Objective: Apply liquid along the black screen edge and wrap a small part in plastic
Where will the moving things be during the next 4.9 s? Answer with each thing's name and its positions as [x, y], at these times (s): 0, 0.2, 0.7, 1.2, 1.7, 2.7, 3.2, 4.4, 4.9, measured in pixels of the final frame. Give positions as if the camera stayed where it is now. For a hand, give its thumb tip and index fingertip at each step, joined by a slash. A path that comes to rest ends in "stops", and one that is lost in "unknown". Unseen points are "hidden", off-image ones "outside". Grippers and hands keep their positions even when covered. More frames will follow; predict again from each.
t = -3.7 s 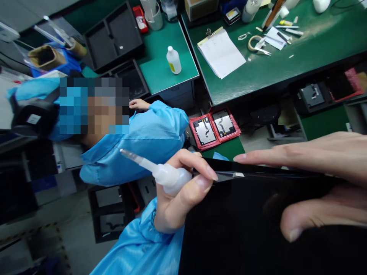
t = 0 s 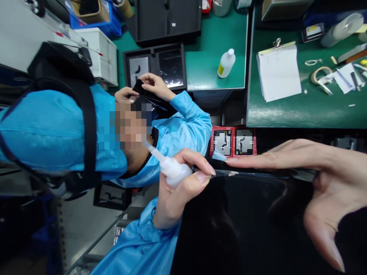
black screen panel: hidden hidden hidden hidden hidden hidden [207, 216] [170, 71] [170, 64]
small translucent squeeze bottle: [178, 174] [178, 177] [173, 183] [175, 189] [181, 188] [181, 184] [180, 158] [186, 138] [201, 145]
pointed nozzle cap: [157, 155] [157, 158] [145, 162] [153, 167] [160, 164] [164, 162] [176, 147] [186, 136] [202, 142]
left hand: [212, 168]/[206, 172] [211, 170]/[207, 175] [207, 181]/[205, 182] [213, 182]/[211, 190] [219, 183]/[216, 190] [213, 181]/[210, 168] [208, 157]/[211, 145] [189, 131]/[195, 128] [207, 140]/[209, 139]

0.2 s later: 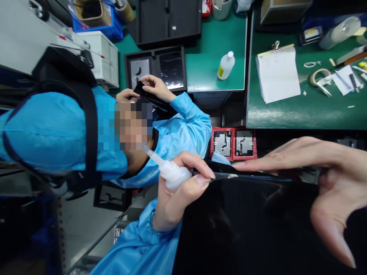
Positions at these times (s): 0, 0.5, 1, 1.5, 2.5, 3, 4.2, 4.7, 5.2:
black screen panel: hidden hidden hidden hidden hidden [204, 215] [170, 73] [170, 66] [172, 63]
small translucent squeeze bottle: [177, 177] [172, 183] [174, 189] [180, 188] [180, 184] [179, 159] [186, 139] [201, 146] [196, 138]
pointed nozzle cap: [156, 159] [145, 162] [152, 167] [159, 165] [163, 163] [175, 147] [186, 137] [201, 143] [198, 136]
left hand: [210, 170]/[206, 176] [205, 181]/[203, 182] [212, 183]/[209, 190] [218, 184]/[215, 191] [211, 181]/[209, 168] [206, 158]/[210, 146] [189, 132]/[194, 129] [206, 141]/[208, 140] [201, 131]/[207, 134]

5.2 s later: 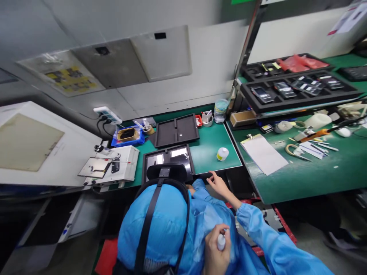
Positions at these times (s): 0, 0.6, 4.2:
small translucent squeeze bottle: [221, 242] [232, 260] [266, 186]
pointed nozzle cap: [222, 237] [233, 255] [270, 185]
white bottle with yellow label: [222, 154] [222, 156] [282, 183]
left hand: [223, 230]/[230, 231] [234, 246]/[239, 250] [273, 190]/[264, 182]
right hand: [208, 179]/[206, 171] [219, 154]/[222, 151] [282, 196]/[280, 204]

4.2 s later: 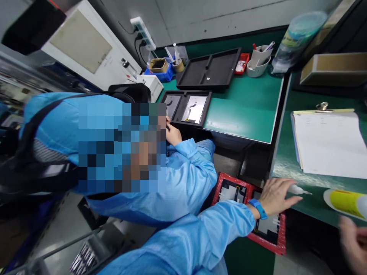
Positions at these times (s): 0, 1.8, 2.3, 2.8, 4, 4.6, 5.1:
small translucent squeeze bottle: [294, 189] [298, 205] [288, 204] hidden [233, 168] [237, 172] [270, 221]
pointed nozzle cap: [304, 192] [314, 207] [303, 207] hidden [239, 167] [243, 170] [282, 227]
left hand: [304, 200]/[297, 183] [300, 216]/[303, 207] [287, 213]/[285, 207] unknown

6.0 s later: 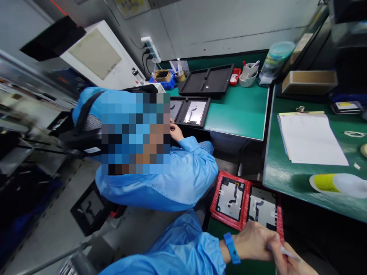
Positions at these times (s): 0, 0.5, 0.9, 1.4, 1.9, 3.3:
small translucent squeeze bottle: [275, 247] [278, 230] [276, 218] [279, 205] [279, 184] [283, 176]
pointed nozzle cap: [289, 254] [294, 238] [292, 224] [294, 210] [305, 193] [296, 178]
white bottle with yellow label: [338, 184] [338, 184] [338, 184] [338, 184] [338, 184] [345, 227]
left hand: [277, 256]/[265, 246] [281, 244]/[282, 238] [282, 231]/[283, 219] [279, 211]/[280, 206] [283, 188]/[280, 183] [298, 218]/[301, 205]

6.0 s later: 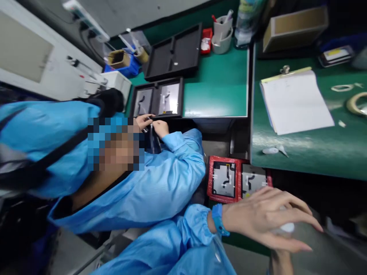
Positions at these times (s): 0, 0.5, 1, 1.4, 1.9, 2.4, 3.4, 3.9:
white bottle with yellow label: [281, 226] [270, 205] [272, 201] [275, 196] [284, 191] [296, 198] [308, 225] [316, 244]
white screw cap: [287, 227] [281, 202] [291, 200] [289, 194] [254, 155] [251, 147] [255, 143] [256, 143]
left hand: [310, 245]/[312, 225] [313, 227]/[301, 204] [313, 216]/[301, 201] [325, 207]/[296, 197] [248, 139]/[253, 157] [263, 147]/[255, 147] [255, 146]/[257, 138] [263, 158]/[260, 153]

